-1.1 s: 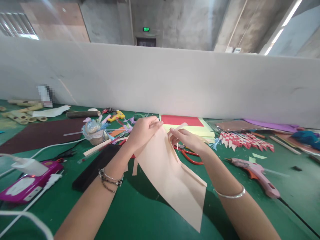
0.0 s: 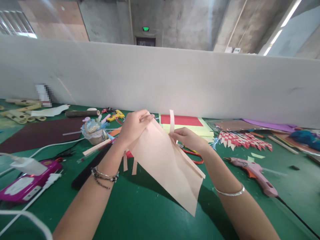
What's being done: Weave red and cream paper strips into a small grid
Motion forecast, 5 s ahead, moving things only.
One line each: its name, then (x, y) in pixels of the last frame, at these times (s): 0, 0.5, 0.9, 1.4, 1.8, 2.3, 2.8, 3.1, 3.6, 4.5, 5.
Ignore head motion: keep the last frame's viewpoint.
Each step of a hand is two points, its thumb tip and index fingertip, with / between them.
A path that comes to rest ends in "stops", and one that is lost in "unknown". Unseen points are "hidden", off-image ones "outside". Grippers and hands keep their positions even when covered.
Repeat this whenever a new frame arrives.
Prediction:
cream paper sheet: (165, 163) (161, 155) (160, 152) (155, 147) (153, 144) (152, 141) (148, 138) (147, 138) (144, 136) (140, 133) (138, 132)
long cream paper strip: (173, 125) (177, 129) (169, 129) (176, 129) (175, 128) (175, 129) (177, 128) (179, 127) (180, 127) (184, 127) (188, 126)
left hand: (153, 116)/(140, 122) (150, 113)/(137, 120) (144, 110)/(132, 119) (138, 108)/(127, 118) (133, 106)/(121, 116) (129, 105)/(117, 115) (123, 103)/(111, 114) (121, 103)/(109, 114) (114, 102)/(104, 113) (108, 102)/(99, 113) (101, 101)/(94, 112)
right hand: (169, 134)/(171, 144) (166, 138)/(172, 146) (169, 134)/(176, 143) (170, 133)/(175, 142) (172, 131)/(178, 140) (170, 131)/(179, 141) (172, 129)/(179, 140) (172, 132)/(184, 139) (174, 131)/(182, 141) (177, 131)/(183, 140) (182, 125)/(185, 136)

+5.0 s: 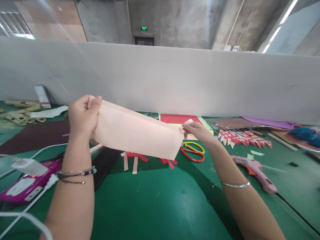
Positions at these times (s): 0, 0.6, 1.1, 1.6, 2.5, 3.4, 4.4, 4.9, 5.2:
cream paper sheet: (137, 131) (137, 132) (131, 128) (116, 116) (140, 119) hidden (175, 120) stops
long cream paper strip: (187, 124) (182, 125) (184, 131) (171, 149) (171, 149) (173, 140) (182, 155) (178, 184) (180, 184)
left hand: (100, 101)/(93, 112) (102, 101)/(93, 112) (89, 99)/(83, 110) (88, 93)/(94, 101) (80, 89)/(92, 102) (183, 165)/(181, 152) (176, 165)/(180, 157) (160, 188)/(162, 189) (160, 189)/(162, 194)
right hand: (182, 124)/(184, 135) (178, 127)/(182, 138) (186, 125)/(188, 133) (180, 133)/(175, 127) (178, 129)/(176, 130) unknown

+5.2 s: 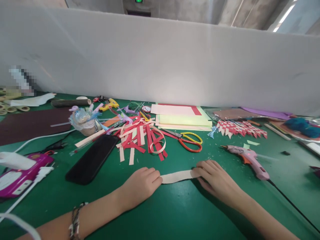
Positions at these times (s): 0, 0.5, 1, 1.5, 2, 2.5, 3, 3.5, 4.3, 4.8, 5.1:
long cream paper strip: (178, 176) (183, 177) (181, 175) (179, 173) (179, 173) (178, 174) (179, 174) (181, 177) (173, 177) (171, 175) (170, 174)
left hand: (157, 180)/(158, 184) (156, 181)/(152, 185) (154, 177)/(147, 183) (153, 175)/(148, 181) (151, 174)/(146, 180) (139, 175)/(143, 177) (145, 194)/(154, 183) (152, 215)/(154, 184) (170, 186)/(166, 183) (165, 174)/(158, 179) (163, 174)/(157, 178)
right hand: (198, 176)/(194, 177) (168, 181)/(166, 183) (167, 177)/(170, 180) (168, 174)/(172, 177) (168, 173)/(173, 177) (168, 174)/(173, 177) (176, 175)/(178, 178) (188, 178)/(194, 183) (178, 181)/(178, 184) (181, 176)/(183, 180) (181, 175)/(184, 179)

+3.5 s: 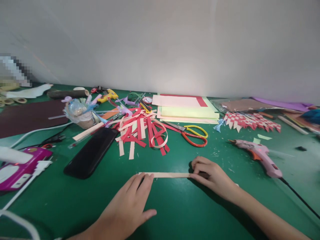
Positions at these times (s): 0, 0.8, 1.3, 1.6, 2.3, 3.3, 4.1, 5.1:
long cream paper strip: (183, 175) (174, 175) (173, 173) (172, 172) (171, 172) (153, 173) (157, 172) (156, 173)
left hand: (153, 210)/(154, 179) (172, 182)/(167, 179) (166, 171)/(159, 175) (164, 170)/(158, 174) (159, 169)/(151, 174) (170, 207)/(175, 179) (170, 227)/(177, 174) (180, 216)/(185, 177)
right hand: (191, 174)/(197, 180) (180, 178)/(180, 181) (183, 172)/(186, 177) (183, 171)/(187, 175) (183, 170)/(188, 174) (177, 174)/(177, 176) (197, 173)/(202, 181) (196, 173)/(199, 180)

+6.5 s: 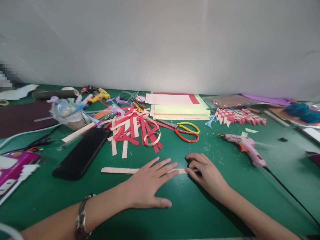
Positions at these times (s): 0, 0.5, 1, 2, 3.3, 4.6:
long cream paper strip: (150, 171) (150, 172) (152, 171) (168, 169) (153, 168) (138, 174)
left hand: (173, 210)/(180, 172) (166, 210)/(175, 172) (165, 206)/(175, 172) (172, 170)/(168, 173) (161, 165)/(155, 179) (146, 174)/(135, 192)
right hand: (188, 167)/(191, 174) (189, 168)/(193, 173) (205, 167)/(201, 165) (176, 168)/(180, 170) (178, 164)/(180, 172) (199, 148)/(198, 154)

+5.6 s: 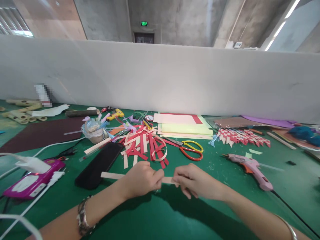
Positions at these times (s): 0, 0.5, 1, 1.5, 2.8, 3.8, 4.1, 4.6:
long cream paper strip: (150, 179) (172, 163) (158, 176) (167, 172) (153, 172) (167, 181) (162, 178) (172, 181)
left hand: (157, 176)/(155, 181) (124, 156)/(121, 161) (170, 176)/(163, 179) (174, 172)/(165, 182) (158, 169)/(155, 176) (141, 159)/(145, 157) (164, 175)/(161, 188) (173, 181)/(164, 195)
right hand: (175, 180)/(180, 189) (200, 165)/(209, 176) (182, 174)/(187, 183) (180, 174)/(183, 180) (180, 175)/(186, 189) (193, 178)/(198, 192) (189, 176)/(192, 189) (176, 179)/(179, 187)

